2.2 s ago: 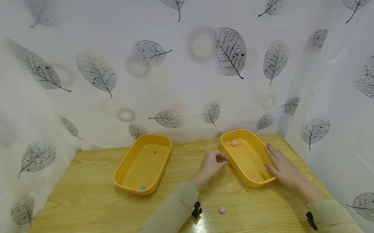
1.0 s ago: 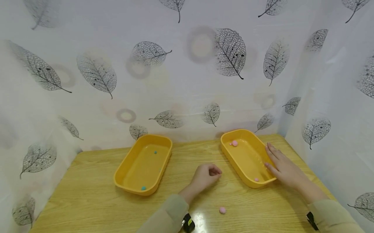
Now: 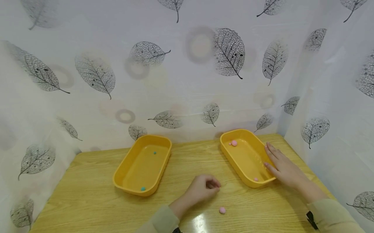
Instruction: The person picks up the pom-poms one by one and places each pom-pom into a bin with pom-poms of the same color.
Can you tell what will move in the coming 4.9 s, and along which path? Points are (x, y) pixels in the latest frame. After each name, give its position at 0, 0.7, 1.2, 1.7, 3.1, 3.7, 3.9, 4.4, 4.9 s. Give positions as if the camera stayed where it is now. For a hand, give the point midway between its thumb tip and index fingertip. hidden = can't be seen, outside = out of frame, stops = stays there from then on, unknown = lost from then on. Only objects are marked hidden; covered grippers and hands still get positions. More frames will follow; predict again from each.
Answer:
pink pom-pom: (223, 210) (223, 210) (223, 210) (223, 210) (223, 210) (224, 208) (224, 206) (224, 204) (226, 199)
left hand: (219, 190) (221, 200) (224, 208) (224, 210) (225, 212) (226, 210) (225, 209) (226, 207) (228, 201)

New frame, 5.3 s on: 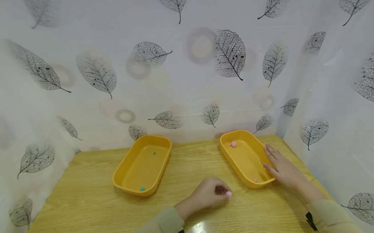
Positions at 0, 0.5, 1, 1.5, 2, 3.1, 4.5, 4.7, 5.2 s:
pink pom-pom: (229, 194) (232, 187) (236, 178) (240, 169) (243, 163) (247, 159) hidden hidden hidden
left hand: (231, 196) (234, 188) (238, 179) (242, 170) (246, 163) (249, 159) (242, 159) (239, 158) (230, 158)

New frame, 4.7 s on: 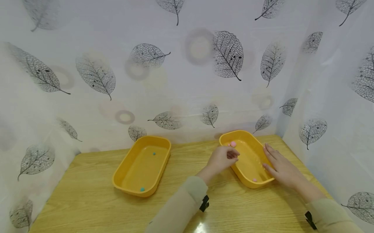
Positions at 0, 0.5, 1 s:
left hand: (238, 158) (229, 158) (218, 154)

